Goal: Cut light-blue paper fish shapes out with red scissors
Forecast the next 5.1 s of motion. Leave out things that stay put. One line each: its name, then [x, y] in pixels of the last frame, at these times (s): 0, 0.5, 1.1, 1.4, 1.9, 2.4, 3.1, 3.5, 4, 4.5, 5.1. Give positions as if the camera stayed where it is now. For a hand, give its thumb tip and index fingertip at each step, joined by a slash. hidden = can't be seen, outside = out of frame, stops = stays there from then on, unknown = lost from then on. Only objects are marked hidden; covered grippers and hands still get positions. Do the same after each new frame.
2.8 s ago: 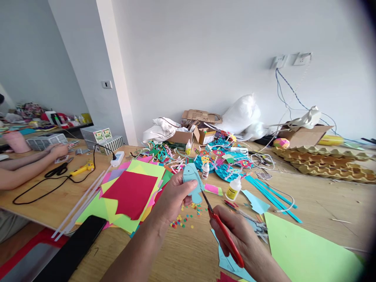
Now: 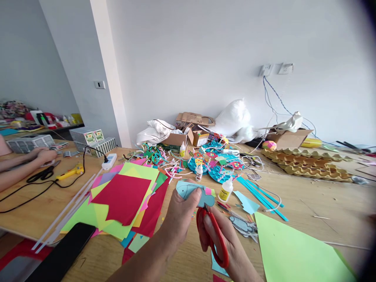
light-blue paper fish: [196, 193] [196, 193] [194, 193] [193, 193] [190, 192] [189, 193] [190, 194] [191, 194] [190, 194] [187, 196] [185, 199]
red-handled scissors: [210, 227] [212, 228] [212, 230] [213, 231] [214, 232] [214, 233] [215, 234] [215, 234] [216, 233] [217, 234] [219, 236]
left hand: [202, 187]/[199, 197] [202, 189]/[198, 195] [200, 189]/[198, 197] [199, 189]/[196, 197] [196, 190]/[191, 194] [196, 190]/[191, 194] [198, 192]/[193, 196] [198, 192]/[193, 197] [197, 193]/[193, 196] [194, 196]/[189, 195] [191, 203]/[186, 203]
right hand: [203, 212]/[201, 230] [203, 212]/[201, 229] [202, 212]/[204, 232] [200, 213]/[204, 233] [202, 215]/[205, 234] [201, 214]/[204, 234] [203, 214]/[204, 236] [203, 214]/[207, 239] [204, 215]/[206, 238] [206, 220]/[214, 242] [203, 224]/[218, 246]

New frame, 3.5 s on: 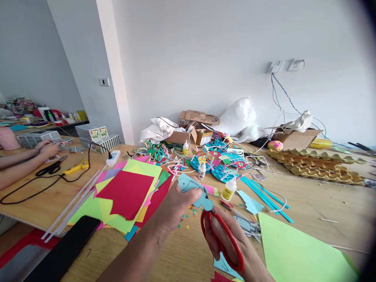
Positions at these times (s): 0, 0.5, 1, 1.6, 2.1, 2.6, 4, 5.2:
light-blue paper fish: [195, 192] [194, 192] [191, 194] [189, 197] [190, 196] [190, 192] [190, 192] [198, 192]
left hand: [203, 189]/[197, 194] [201, 191]/[197, 194] [198, 194]/[193, 193] [195, 200]/[189, 200] [196, 198]/[189, 200] [197, 193]/[189, 195] [196, 192]/[190, 195] [203, 188]/[198, 198]
right hand: [207, 212]/[210, 236] [207, 213]/[210, 235] [210, 218]/[218, 240] [207, 221]/[222, 244] [206, 222]/[222, 240] [209, 219]/[219, 240] [208, 222]/[221, 240] [207, 212]/[207, 232]

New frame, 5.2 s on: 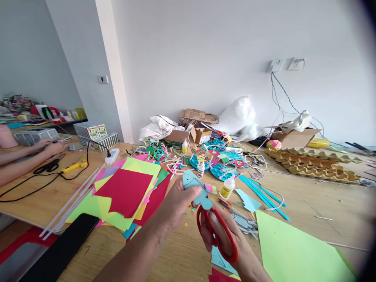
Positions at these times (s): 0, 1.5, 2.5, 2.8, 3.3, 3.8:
left hand: [202, 186]/[197, 196] [200, 187]/[195, 193] [200, 190]/[192, 195] stops

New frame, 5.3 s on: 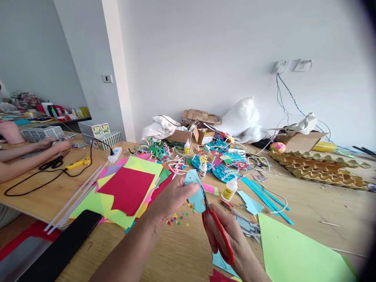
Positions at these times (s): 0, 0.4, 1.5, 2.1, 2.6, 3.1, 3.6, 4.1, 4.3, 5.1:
left hand: [200, 184]/[193, 193] [201, 186]/[194, 193] [201, 184]/[194, 192] [200, 185]/[193, 195] [201, 184]/[194, 194] [202, 184]/[194, 194] [201, 185]/[196, 195] [203, 187]/[197, 200] [203, 187]/[198, 199] [203, 184]/[198, 194]

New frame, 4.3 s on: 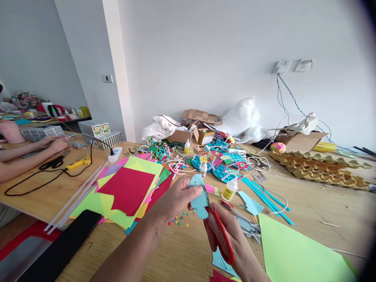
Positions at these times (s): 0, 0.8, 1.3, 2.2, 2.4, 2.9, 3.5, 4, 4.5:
left hand: [203, 187]/[198, 199] [203, 185]/[198, 194] [202, 186]/[195, 196] [200, 188]/[193, 195] [200, 188]/[193, 196] [200, 188]/[191, 197] [198, 185]/[193, 193] [200, 187]/[197, 195] [202, 187]/[195, 196]
right hand: [203, 209]/[205, 228] [204, 208]/[207, 228] [203, 210]/[210, 231] [204, 210]/[209, 232] [204, 210]/[210, 232] [202, 211]/[212, 232] [203, 211]/[213, 232] [205, 209]/[206, 228] [204, 208]/[209, 230]

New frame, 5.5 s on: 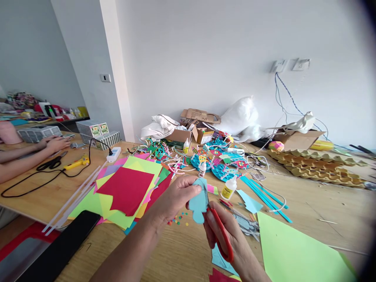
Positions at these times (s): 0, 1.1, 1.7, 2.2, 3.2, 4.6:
light-blue paper fish: [199, 201] [198, 202] [197, 202] [195, 203] [190, 206] [193, 205]
left hand: [204, 188]/[198, 196] [204, 185]/[197, 197] [203, 187]/[196, 197] [202, 188]/[195, 197] [198, 191]/[190, 200] [201, 187]/[189, 195]
right hand: [204, 207]/[205, 226] [204, 207]/[205, 227] [203, 207]/[205, 227] [201, 208]/[207, 228] [200, 213]/[212, 230] [200, 208]/[206, 228]

